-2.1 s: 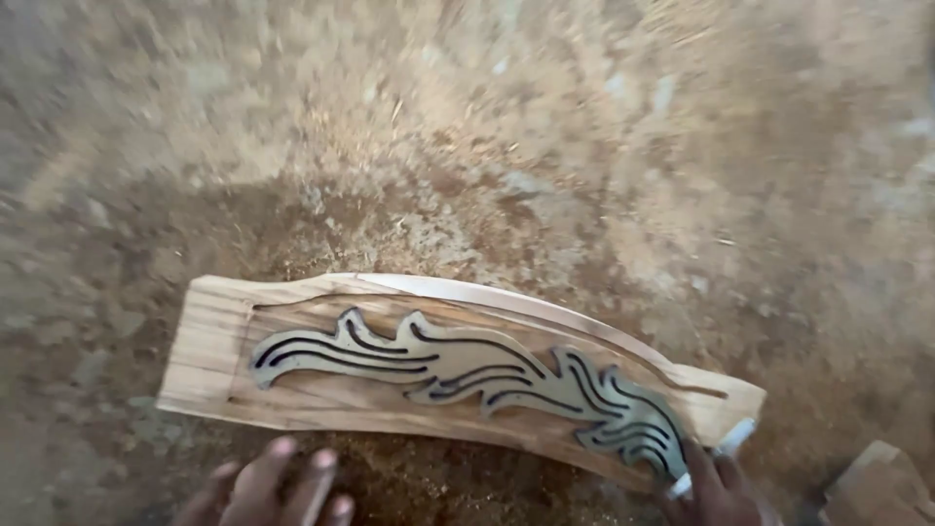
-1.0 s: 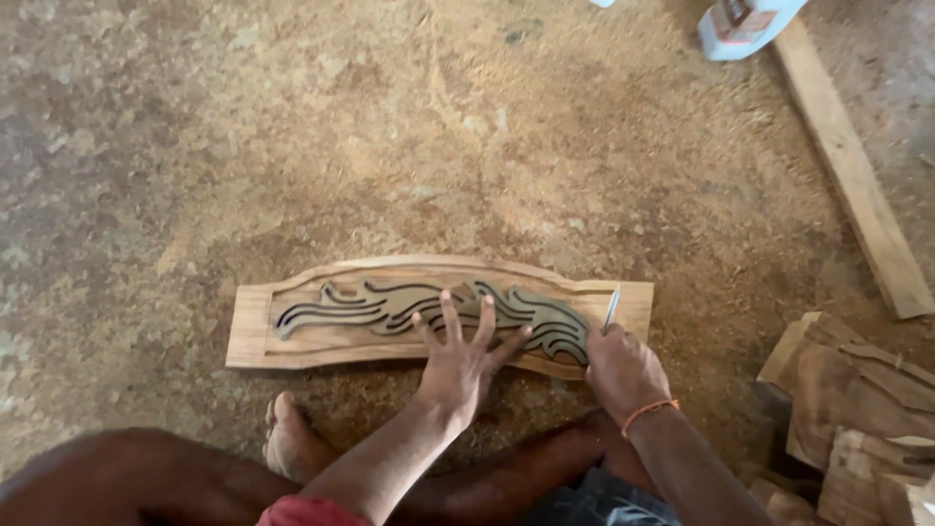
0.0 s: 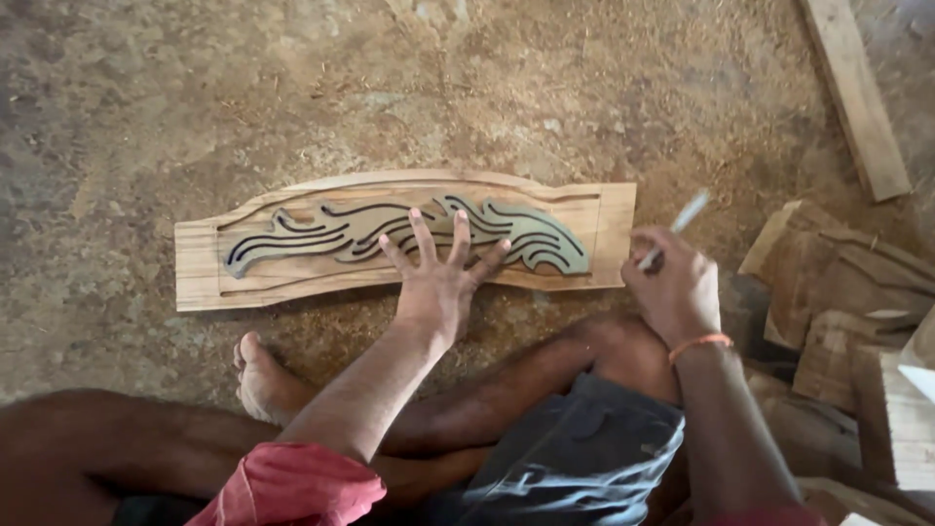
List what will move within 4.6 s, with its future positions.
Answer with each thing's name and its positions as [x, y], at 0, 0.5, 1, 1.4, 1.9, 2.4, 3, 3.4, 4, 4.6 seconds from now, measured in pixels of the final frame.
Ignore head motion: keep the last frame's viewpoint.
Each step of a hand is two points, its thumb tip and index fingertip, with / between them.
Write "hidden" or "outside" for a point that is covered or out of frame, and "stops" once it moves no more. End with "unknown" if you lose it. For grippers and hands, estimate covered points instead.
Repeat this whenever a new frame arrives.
grey-green leaf-pattern stencil: [406, 234] [412, 237] [414, 236] [415, 236] [417, 236] [426, 234] [430, 230] [427, 215] stops
white pen: [673, 229] [616, 232] [618, 233] [619, 233] [598, 239] [596, 234] [650, 221] [692, 245] [670, 216] [652, 206]
left hand: [434, 287]/[507, 243] [437, 295]/[512, 251] [437, 296]/[515, 252] [437, 297]/[516, 252] [441, 298]/[520, 254] [450, 296]/[523, 252] [455, 297]/[527, 244] [475, 294]/[534, 243] [462, 278]/[541, 232] [479, 278]/[546, 224]
right hand: [628, 263]/[632, 235] [594, 280]/[588, 250] [596, 284]/[591, 254] [597, 284]/[592, 254] [587, 287]/[590, 263] [590, 289]/[605, 274] [617, 263]/[624, 241] [661, 241]/[675, 220] [686, 202]/[660, 195] [661, 190]/[637, 196]

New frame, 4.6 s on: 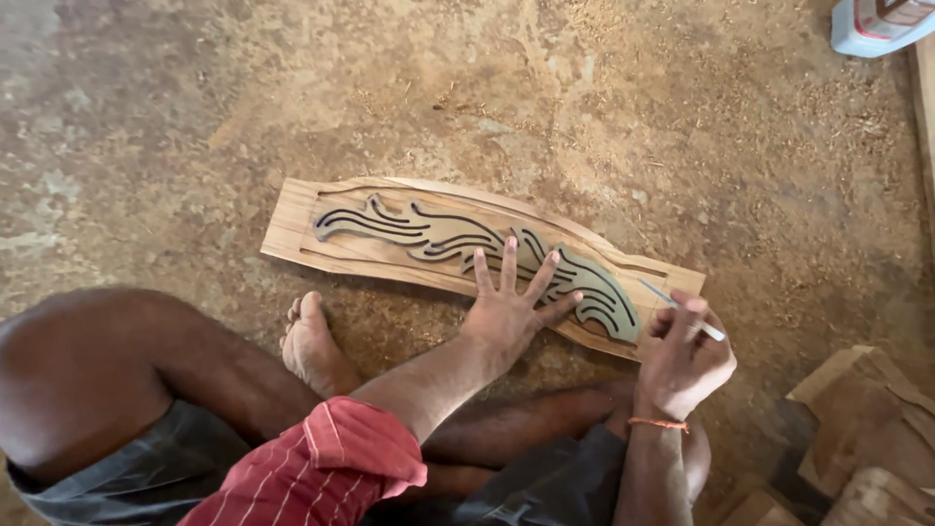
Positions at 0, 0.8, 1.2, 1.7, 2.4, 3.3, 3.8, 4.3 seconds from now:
white pen: [684, 310] [585, 263] [578, 254] [572, 244] [569, 253] [613, 282] [625, 296] [632, 310]
left hand: [505, 321]/[581, 294] [519, 345]/[577, 296] [510, 341]/[572, 296] [513, 353]/[574, 302] [507, 346]/[569, 303] [489, 346]/[568, 302] stops
right hand: [695, 299]/[672, 296] [584, 257]/[583, 252] [575, 246]/[575, 244] [564, 241]/[568, 245] [564, 252]/[569, 247] [603, 277]/[608, 274] [609, 289]/[617, 288] [619, 304]/[628, 302]

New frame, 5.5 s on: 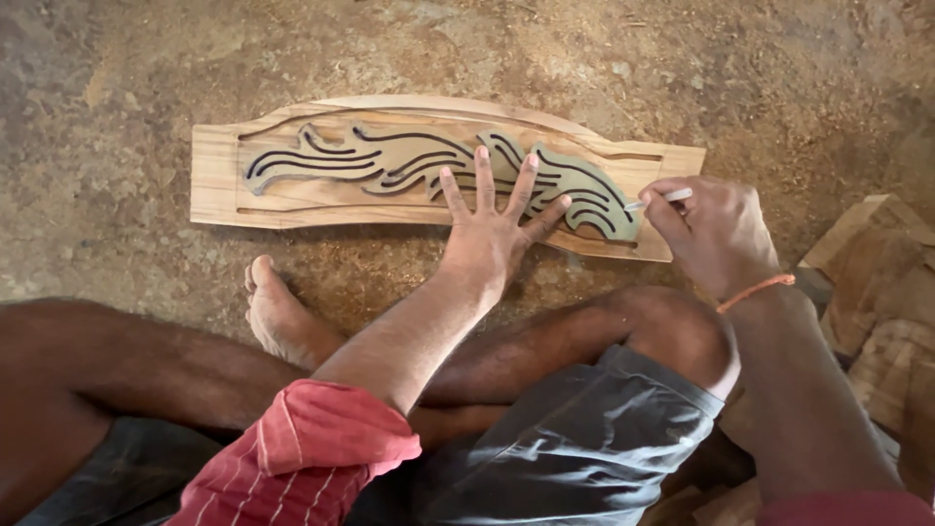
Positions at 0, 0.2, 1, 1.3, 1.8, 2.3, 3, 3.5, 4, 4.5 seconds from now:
white pen: [657, 200] [666, 212] [657, 206] [655, 197] [652, 190] [649, 201] [657, 188] [646, 173] [633, 150] [609, 133]
left hand: [474, 253]/[569, 201] [471, 249]/[569, 199] [470, 247]/[565, 197] [467, 248]/[564, 196] [463, 240]/[563, 192] [460, 239]/[562, 191] [464, 242]/[563, 190] [468, 241]/[564, 189] [480, 260]/[566, 186] [480, 264]/[564, 184]
right hand: [645, 201]/[652, 198] [653, 212]/[657, 208] [645, 208]/[648, 204] [644, 197]/[648, 197] [640, 187]/[644, 189] [633, 201]/[641, 198] [646, 185]/[647, 184] [633, 166]/[637, 171] [617, 146]/[622, 149] [595, 128]/[599, 136]

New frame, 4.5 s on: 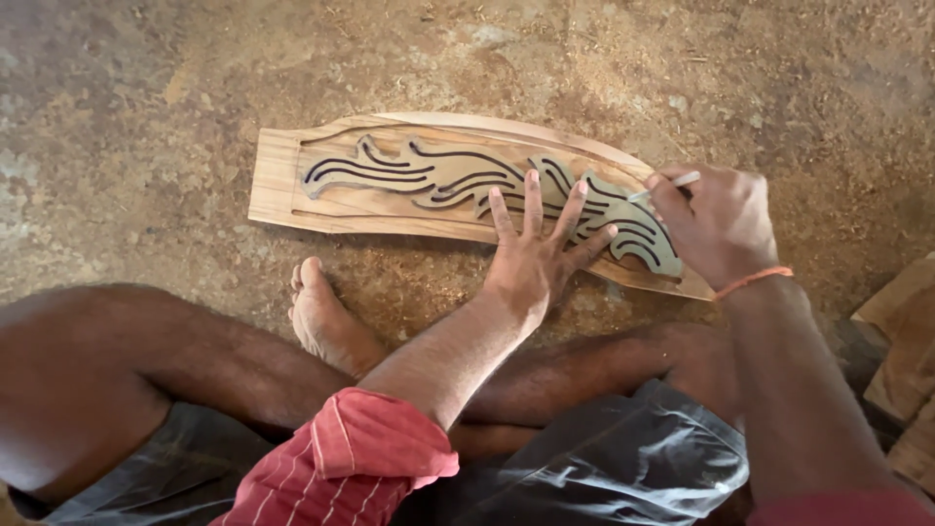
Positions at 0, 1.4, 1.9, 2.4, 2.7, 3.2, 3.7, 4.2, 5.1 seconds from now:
white pen: [665, 186] [626, 171] [625, 181] [618, 186] [631, 188] [625, 179] [617, 207] [629, 212] [654, 200]
left hand: [522, 300]/[614, 231] [537, 308]/[613, 230] [542, 304]/[617, 230] [545, 297]/[615, 234] [541, 301]/[618, 234] [545, 305]/[618, 234] [540, 284]/[607, 240] [548, 292]/[622, 238] [558, 298]/[628, 232]
right hand: [652, 180]/[653, 186] [618, 164]/[619, 161] [617, 173]/[616, 170] [609, 183]/[611, 171] [625, 180]/[626, 173] [617, 172]/[617, 167] [611, 208]/[612, 187] [622, 209]/[620, 195] [647, 189]/[644, 184]

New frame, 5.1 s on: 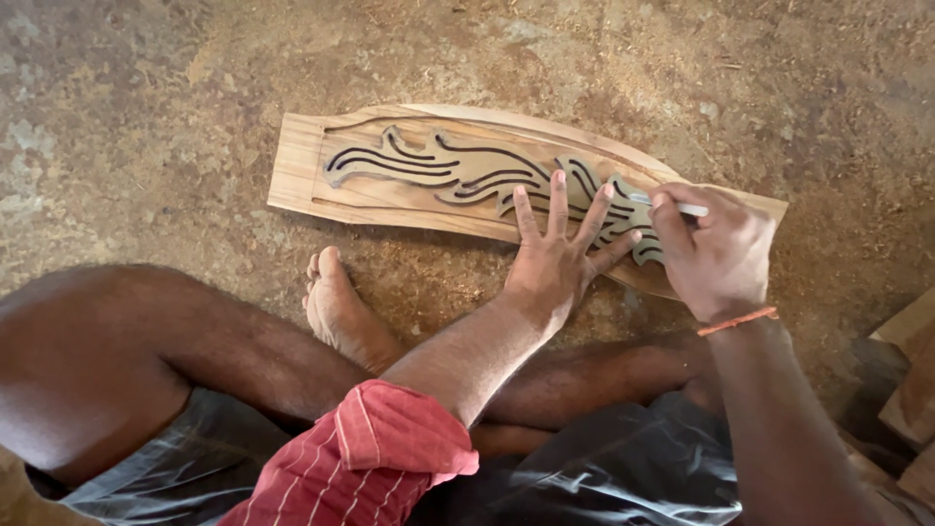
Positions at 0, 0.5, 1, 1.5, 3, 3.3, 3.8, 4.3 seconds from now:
white pen: [669, 205] [673, 196] [653, 186] [659, 190] [643, 202] [648, 206] [643, 193] [665, 191]
left hand: [565, 298]/[640, 236] [571, 294]/[646, 233] [566, 306]/[643, 236] [566, 297]/[642, 234] [556, 286]/[622, 234] [550, 275]/[634, 221] [561, 280]/[631, 229] [547, 284]/[636, 222]
right hand: [663, 194]/[660, 189] [666, 187]/[665, 181] [645, 181]/[647, 172] [649, 183]/[650, 178] [634, 199]/[636, 188] [641, 207]/[641, 191] [635, 195]/[635, 180] [657, 187]/[655, 181]

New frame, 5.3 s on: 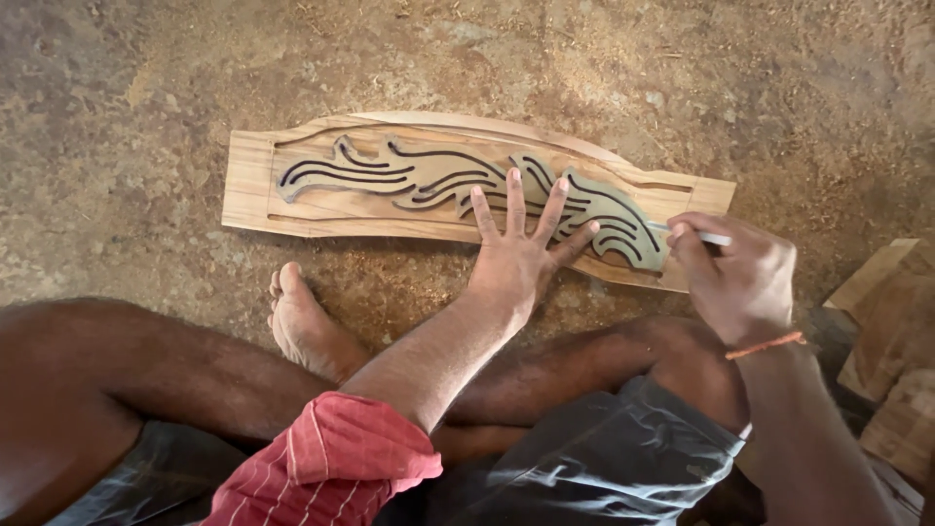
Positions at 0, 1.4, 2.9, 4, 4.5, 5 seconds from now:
white pen: [690, 232] [645, 219] [630, 224] [614, 231] [618, 231] [614, 222]
left hand: [506, 281]/[598, 226] [517, 281]/[597, 226] [519, 281]/[606, 234] [532, 289]/[603, 236] stops
right hand: [685, 226]/[680, 220] [639, 214]/[636, 206] [624, 219]/[621, 211] [605, 225]/[603, 216] [610, 224]/[606, 215] [610, 214]/[601, 211]

